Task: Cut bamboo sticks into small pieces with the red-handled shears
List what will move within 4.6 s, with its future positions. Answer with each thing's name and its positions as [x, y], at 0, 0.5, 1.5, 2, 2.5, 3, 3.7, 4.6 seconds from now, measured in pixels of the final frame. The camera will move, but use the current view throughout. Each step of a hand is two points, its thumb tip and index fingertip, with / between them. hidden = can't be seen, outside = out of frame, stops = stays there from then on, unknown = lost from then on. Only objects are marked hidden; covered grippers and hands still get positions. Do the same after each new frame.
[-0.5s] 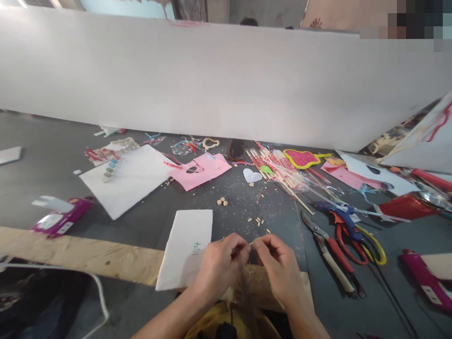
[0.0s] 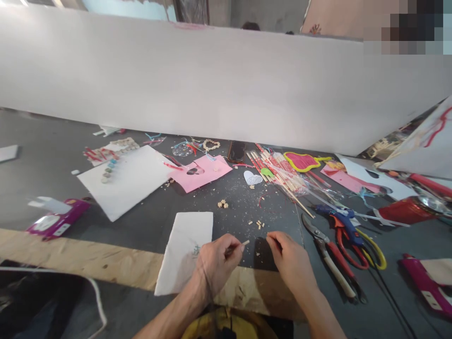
red-handled pruning shears: [326, 250] [325, 246] [278, 265] [277, 266] [275, 267] [276, 266] [278, 265] [274, 270]
short bamboo stick: [244, 244] [243, 243] [238, 247] [238, 252] [239, 255] [239, 258] [240, 258] [240, 248]
left hand: [238, 246]/[239, 255] [241, 243]/[240, 255] [238, 245]/[230, 257] [238, 251]/[230, 260] [240, 253]/[233, 260] [239, 257]/[234, 264] [241, 255]/[235, 264] [239, 247]/[233, 257]
right hand: [268, 239]/[266, 238] [325, 255]/[329, 252] [302, 294]/[276, 263] [303, 296]/[276, 265] [305, 295]/[275, 268] [309, 294]/[277, 267] [308, 290]/[280, 269] [286, 292]/[272, 271]

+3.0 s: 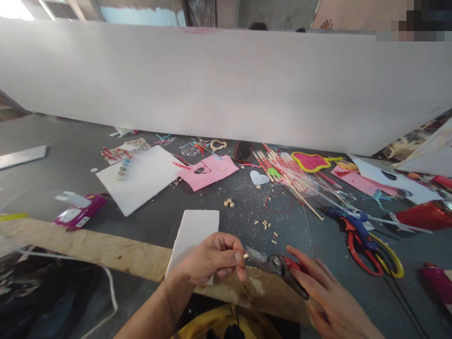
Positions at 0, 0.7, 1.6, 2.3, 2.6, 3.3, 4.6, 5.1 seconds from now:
short bamboo stick: [245, 256] [245, 256] [246, 247] [247, 255] [247, 257] [247, 236] [254, 240] [254, 242]
left hand: [245, 255]/[239, 262] [246, 254]/[241, 262] [245, 246]/[239, 255] [247, 251]/[241, 259] [247, 254]/[241, 262] [247, 235]/[241, 248] [253, 238]/[254, 253] [253, 240]/[254, 255]
right hand: [317, 297]/[283, 268] [315, 293]/[286, 271] [292, 294]/[278, 272] [306, 295]/[279, 266] [312, 295]/[281, 268] [292, 293]/[278, 267] [287, 283]/[283, 253] [294, 285]/[281, 256]

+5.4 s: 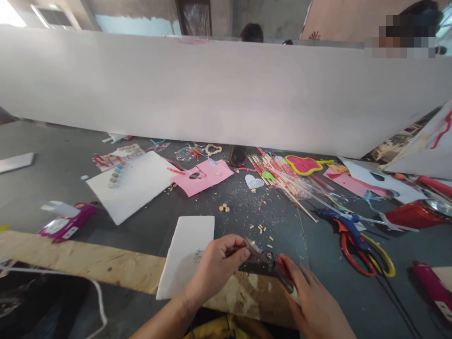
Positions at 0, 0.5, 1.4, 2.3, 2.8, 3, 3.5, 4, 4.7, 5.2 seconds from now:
red-handled pruning shears: [275, 266] [277, 270] [275, 268] [303, 253] [318, 251] stops
short bamboo stick: [249, 245] [250, 246] [249, 244] [245, 247] [246, 257] [244, 256] [245, 256] [243, 261] [243, 264] [246, 267]
left hand: [249, 248]/[251, 255] [251, 247]/[248, 259] [249, 245]/[248, 255] [248, 245]/[247, 254] [249, 255]/[246, 262] [247, 254]/[244, 262] [250, 255]/[245, 263] [248, 258]/[244, 266] [249, 261]/[244, 269] [252, 264]/[246, 272]
right hand: [292, 286]/[279, 255] [290, 287]/[282, 253] [296, 291]/[280, 255] [307, 267]/[311, 250] [343, 230]/[336, 227] [336, 224]/[335, 222] [323, 222]/[321, 222] [329, 223]/[327, 224] [273, 234]/[268, 234] [343, 225]/[352, 230]

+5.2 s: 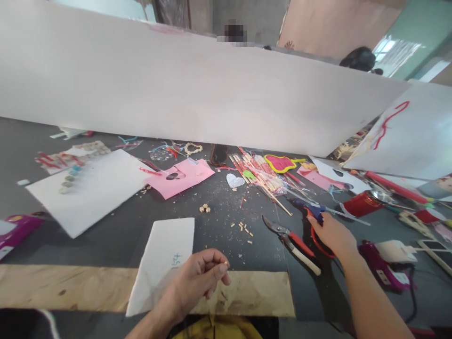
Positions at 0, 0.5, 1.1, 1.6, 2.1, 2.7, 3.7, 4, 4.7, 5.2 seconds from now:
short bamboo stick: [226, 265] [227, 268] [224, 270] [225, 270] [217, 265] [217, 263] [229, 254] [234, 256] [230, 258] [222, 256]
blue hot glue gun: [313, 212] [330, 231] [328, 239] [326, 246] stops
left hand: [232, 260]/[227, 269] [234, 262]/[229, 271] [230, 264]/[226, 275] [232, 265]/[226, 275] [223, 262]/[218, 272] [222, 260]/[219, 268] [231, 253]/[233, 260] [236, 258]/[235, 268] [240, 265]/[238, 274] [238, 258]/[235, 275]
right hand: [312, 215]/[319, 219] [332, 242]/[332, 251] unknown

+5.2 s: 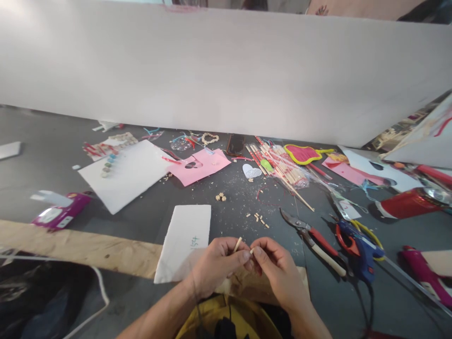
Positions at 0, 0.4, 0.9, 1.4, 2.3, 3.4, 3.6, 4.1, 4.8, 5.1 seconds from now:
short bamboo stick: [237, 245] [242, 240] [248, 247] [249, 250] [249, 251] [250, 248] [251, 248] [249, 250] [243, 246] [242, 244]
left hand: [254, 249]/[250, 265] [247, 241]/[252, 252] [252, 246]/[250, 253] [251, 249]/[250, 258] [251, 252]/[251, 261] [245, 249]/[245, 254] [246, 249]/[245, 256] [244, 251]/[244, 259] [238, 245]/[236, 258] [237, 247]/[235, 258]
right hand: [255, 246]/[251, 253] [258, 244]/[254, 251] [256, 246]/[251, 250] [255, 248]/[250, 253] [253, 250]/[251, 259] [256, 243]/[257, 256] [257, 243]/[257, 256] [255, 245]/[255, 258] [270, 236]/[269, 239] [282, 236]/[279, 229]

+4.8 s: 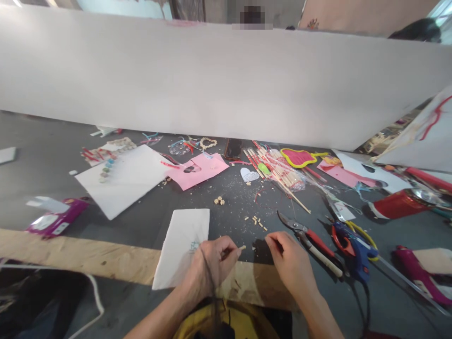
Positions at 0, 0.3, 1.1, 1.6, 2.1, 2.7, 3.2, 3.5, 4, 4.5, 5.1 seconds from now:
red-handled pruning shears: [308, 239] [308, 239] [336, 234] [280, 256] [269, 256] [261, 258] [262, 261] stops
short bamboo stick: [242, 249] [241, 247] [240, 250] [234, 238] [228, 229] [231, 231] [236, 241] [238, 243] [238, 247] [238, 252] [240, 247]
left hand: [237, 248]/[235, 261] [236, 250]/[233, 261] [237, 251]/[235, 262] [234, 239]/[231, 251] [228, 229]/[225, 241] [232, 230]/[230, 243] [236, 241]/[232, 251] [236, 242]/[233, 253] [236, 247]/[233, 260] [236, 252]/[236, 265] [238, 247]/[241, 261]
right hand: [268, 239]/[267, 242] [280, 238]/[276, 231] [330, 250]/[327, 250] [285, 289]/[271, 251] [278, 286]/[265, 257] [279, 296]/[257, 259] [281, 297]/[257, 262] [281, 300]/[257, 265] [273, 290]/[270, 250] [272, 289]/[266, 253] [274, 283]/[270, 245]

